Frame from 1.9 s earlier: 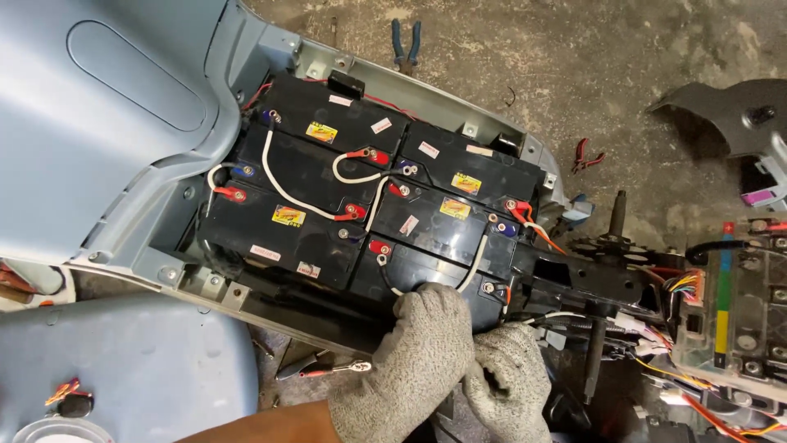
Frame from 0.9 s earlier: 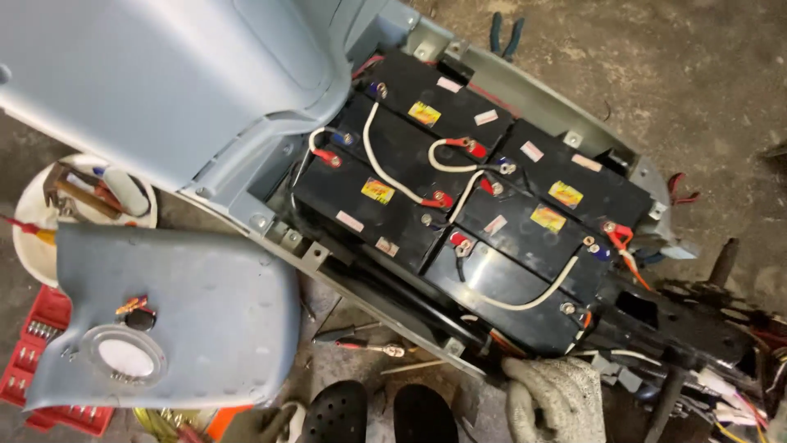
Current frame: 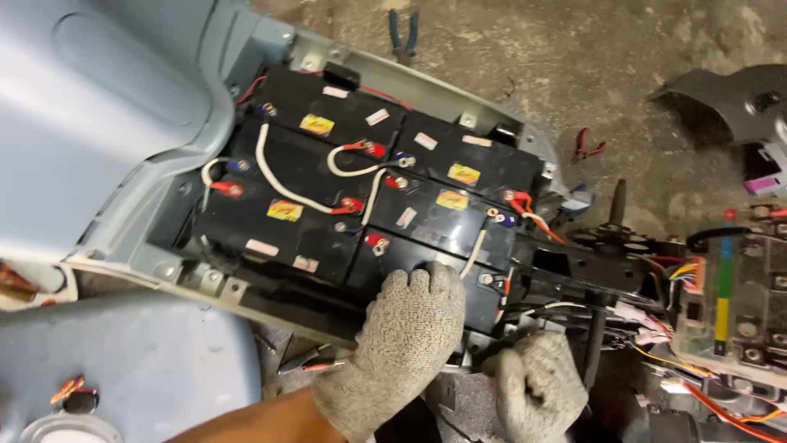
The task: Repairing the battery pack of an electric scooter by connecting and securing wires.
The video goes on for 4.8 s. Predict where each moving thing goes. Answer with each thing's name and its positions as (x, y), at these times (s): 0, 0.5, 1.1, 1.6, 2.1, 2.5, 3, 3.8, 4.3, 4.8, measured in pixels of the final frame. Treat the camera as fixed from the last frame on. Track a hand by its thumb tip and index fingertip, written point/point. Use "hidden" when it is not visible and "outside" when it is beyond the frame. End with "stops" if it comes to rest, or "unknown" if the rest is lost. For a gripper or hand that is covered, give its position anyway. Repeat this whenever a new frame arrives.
white jumper cable with black-sleeved ring ends: (465, 271) (456, 277) (427, 320) (438, 213) (473, 165) (449, 170) (444, 174) stops
left hand: (440, 319)/(439, 296) (446, 320)/(438, 283) (399, 346)/(405, 295) (385, 256)/(394, 234) (431, 181)/(441, 171) (440, 187)/(427, 171) (434, 192)/(417, 180) (428, 198)/(409, 179) (426, 196)/(407, 176) (367, 201)/(327, 216)
right hand: (506, 346)/(500, 359) (487, 355)/(489, 363) (581, 328)/(553, 324) (462, 230)/(458, 215) (492, 194)/(499, 184) (487, 197)/(497, 187) (481, 191)/(490, 188) (478, 192)/(487, 186) (558, 181)/(561, 178) (491, 237)/(516, 216)

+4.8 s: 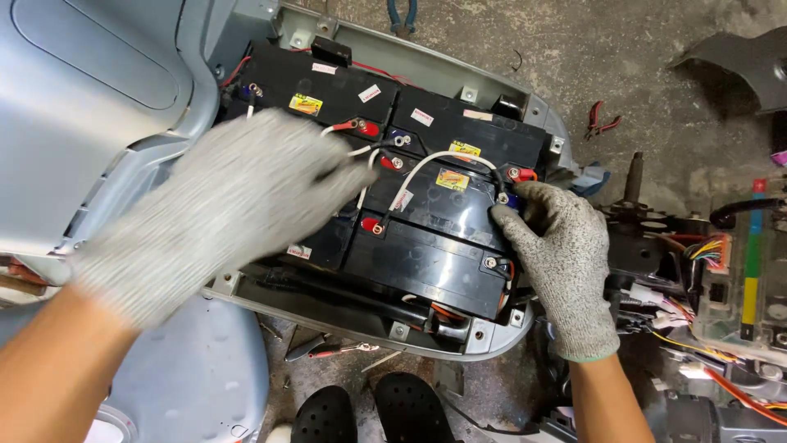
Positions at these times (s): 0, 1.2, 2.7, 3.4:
left hand: (361, 178)/(321, 196) (200, 327)/(215, 294) (221, 322)/(232, 304) (203, 331)/(226, 307)
right hand: (497, 215)/(523, 192) (500, 211)/(520, 204) (497, 210)/(520, 204) (441, 323)/(449, 280)

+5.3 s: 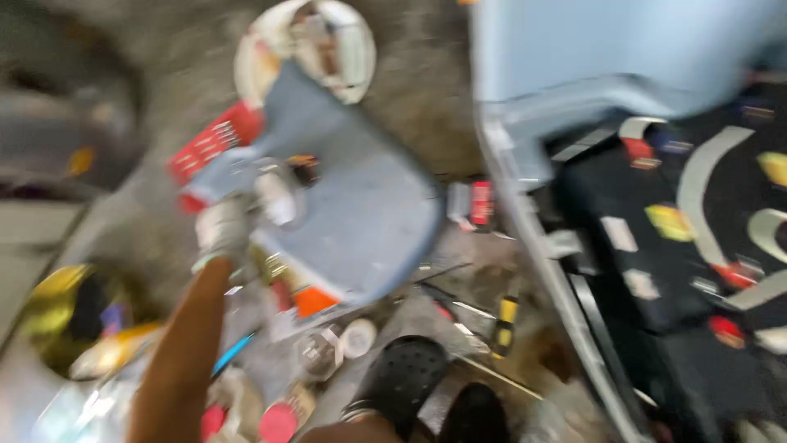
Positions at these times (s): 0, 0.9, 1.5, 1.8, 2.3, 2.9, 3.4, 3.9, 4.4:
long white jumper cable with red and black ends: (691, 215) (691, 215) (691, 215) (691, 215) (691, 215) (700, 191) (693, 195) (688, 194) (678, 191)
left hand: (244, 205)/(244, 211) (275, 221)/(272, 218) (773, 325)/(782, 309) (759, 312)/(771, 295) (756, 311)/(770, 295) (769, 307)/(773, 286) (758, 303)/(763, 288) (758, 303)/(756, 285) (739, 290)/(760, 281)
right hand: (714, 428)/(738, 401) outside/(758, 438) outside outside outside outside (764, 441)/outside stops

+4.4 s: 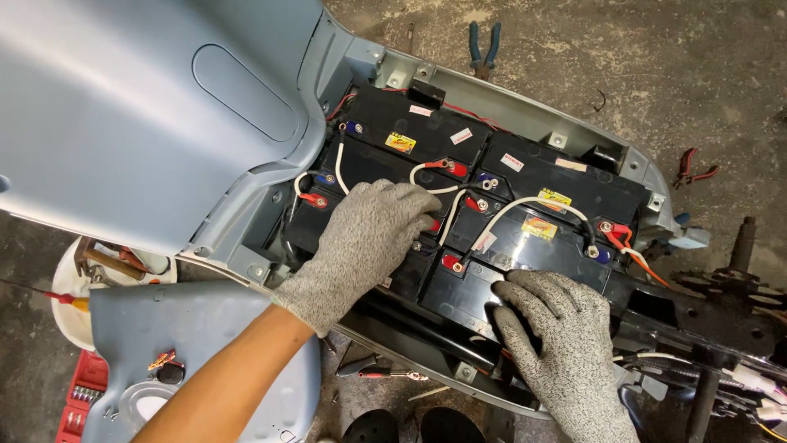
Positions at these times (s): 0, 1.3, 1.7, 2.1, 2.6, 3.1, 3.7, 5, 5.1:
long white jumper cable with red and black ends: (344, 190) (345, 206) (347, 206) (360, 216) (369, 212) (369, 209) (365, 208) (356, 214) (358, 214)
left hand: (417, 230)/(429, 212) (226, 273)/(227, 253) (210, 333)/(207, 311) (337, 173)/(321, 174) (342, 163)/(338, 167) (338, 154)/(335, 166) (346, 152)/(331, 160) (350, 202)/(342, 184) (349, 199)/(343, 186)
right hand: (497, 319)/(500, 288) (442, 252)/(430, 218) (414, 231)/(423, 208) (421, 234)/(418, 216) (413, 242)/(421, 212) (429, 230)/(415, 210) (422, 239)/(421, 215) (428, 258)/(393, 228) (429, 259)/(392, 227)

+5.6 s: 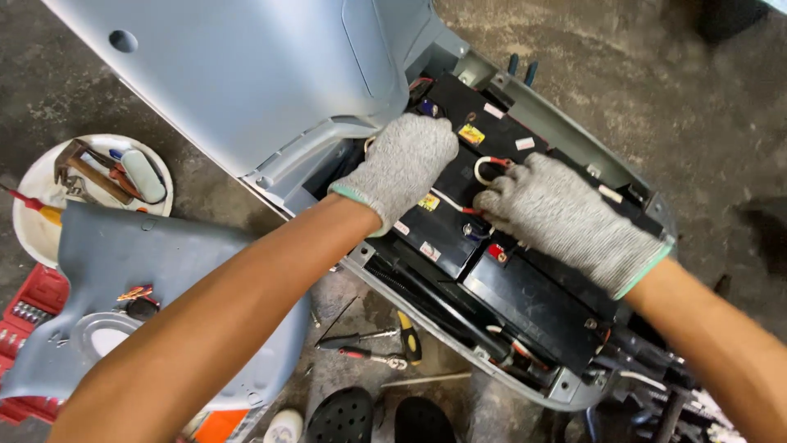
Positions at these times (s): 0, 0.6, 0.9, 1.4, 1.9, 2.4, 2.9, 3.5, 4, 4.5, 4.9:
long white jumper cable with red and black ends: (439, 194) (426, 181) (432, 180) (424, 174) (419, 170) (418, 178) (425, 178) stops
left hand: (421, 160)/(430, 158) (428, 141)/(428, 144) (445, 130)/(456, 113) (426, 126)/(433, 135) (437, 98)/(461, 75) (431, 108)/(428, 103) (437, 106)/(428, 98) (432, 108)/(427, 100) (429, 104)/(425, 97) (432, 115)/(422, 107) (429, 119)/(422, 115)
right hand: (498, 227)/(481, 202) (491, 214)/(483, 198) (504, 216)/(492, 198) (486, 215)/(506, 206) (493, 215)/(495, 201) (497, 219)/(496, 209) (502, 227)/(498, 200) (482, 224)/(457, 189) (476, 221)/(460, 202) (472, 140)/(474, 120) (455, 106)/(446, 92)

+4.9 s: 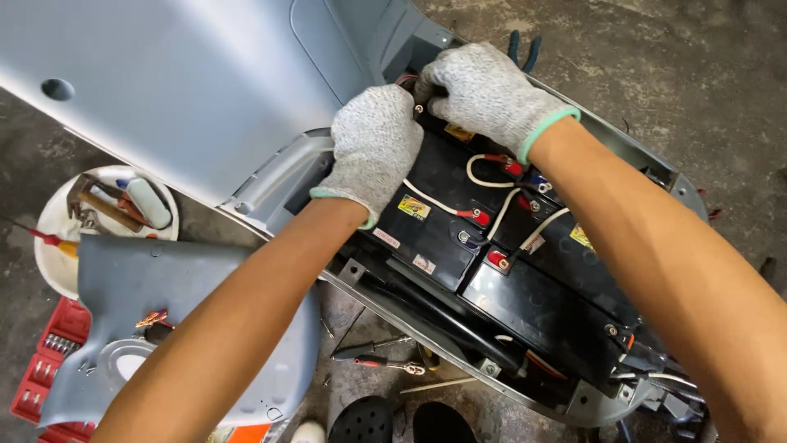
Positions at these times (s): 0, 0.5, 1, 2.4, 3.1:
right hand: (435, 106)/(424, 92) (429, 111)/(427, 91) (424, 116)/(428, 100) (413, 120)/(434, 90) (418, 113)/(422, 91)

